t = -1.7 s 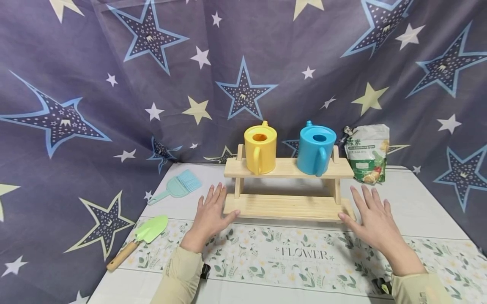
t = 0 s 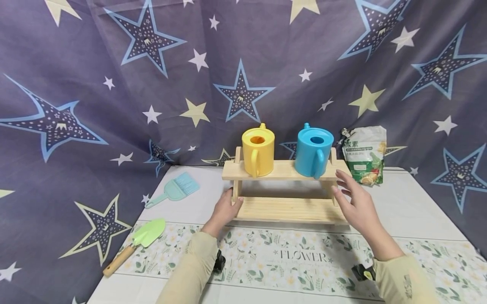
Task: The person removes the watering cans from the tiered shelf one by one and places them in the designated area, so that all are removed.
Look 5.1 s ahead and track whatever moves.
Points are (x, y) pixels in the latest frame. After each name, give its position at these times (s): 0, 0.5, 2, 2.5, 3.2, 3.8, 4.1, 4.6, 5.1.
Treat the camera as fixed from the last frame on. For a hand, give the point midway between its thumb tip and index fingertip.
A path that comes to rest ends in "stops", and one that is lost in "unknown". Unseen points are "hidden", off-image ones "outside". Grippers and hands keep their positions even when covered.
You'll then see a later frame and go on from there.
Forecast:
blue watering can: (314, 153) (314, 153) (314, 152) (314, 153) (315, 153) (320, 154) (324, 156) (329, 157) (333, 159)
right hand: (328, 178) (323, 172) (313, 167) (312, 167) (314, 167) (321, 170) (325, 172) (330, 173) (334, 175)

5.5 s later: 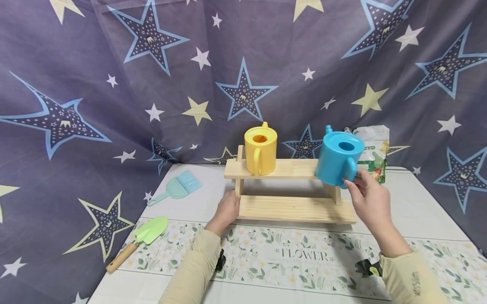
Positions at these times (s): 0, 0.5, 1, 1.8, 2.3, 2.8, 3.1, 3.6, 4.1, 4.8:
blue watering can: (339, 159) (346, 161) (354, 162) (365, 166) (377, 171) (386, 176) (388, 178) (389, 183) (388, 186) (389, 191)
right hand: (341, 176) (349, 178) (357, 181) (369, 186) (381, 192) (390, 197) (394, 199) (396, 203) (396, 207) (395, 211)

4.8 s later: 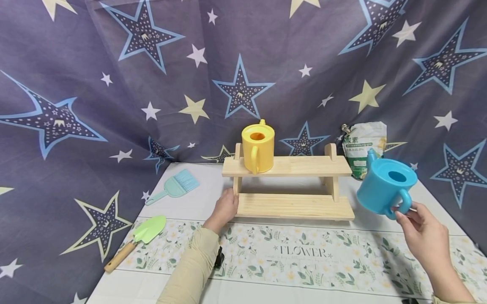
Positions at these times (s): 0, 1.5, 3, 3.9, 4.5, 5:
blue watering can: (387, 187) (383, 197) (378, 206) stops
right hand: (393, 207) (390, 217) (385, 224) unknown

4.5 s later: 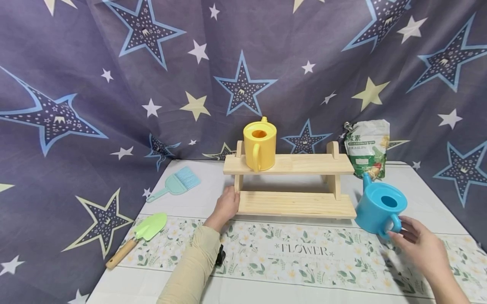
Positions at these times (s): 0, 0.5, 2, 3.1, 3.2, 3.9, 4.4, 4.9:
right hand: (389, 222) (401, 211) (356, 192) (327, 185) (326, 184) (319, 182) (309, 178) (294, 176)

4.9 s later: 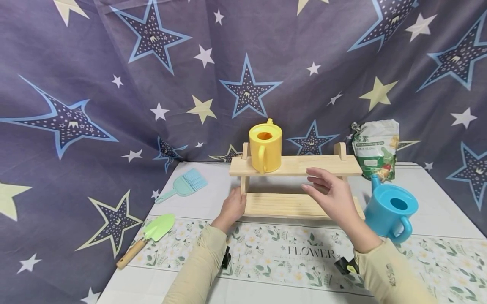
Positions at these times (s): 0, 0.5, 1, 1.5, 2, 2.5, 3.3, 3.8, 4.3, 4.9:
right hand: (299, 177) (288, 176) (280, 176) (272, 173) (265, 171) (262, 170) (256, 167) (254, 166) (258, 164) (268, 161)

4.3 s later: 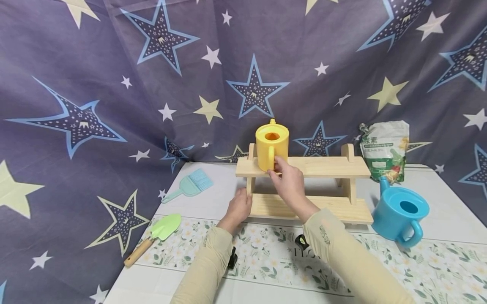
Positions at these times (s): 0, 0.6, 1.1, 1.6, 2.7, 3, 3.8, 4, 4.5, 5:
yellow watering can: (272, 148) (273, 148) (274, 151) (282, 152) (305, 159) (312, 160) (334, 164) (339, 165) (354, 169) (368, 172)
right hand: (265, 165) (275, 162) (278, 164) (287, 167) (313, 177) (321, 178) (343, 183) (349, 184) (364, 189) (378, 192)

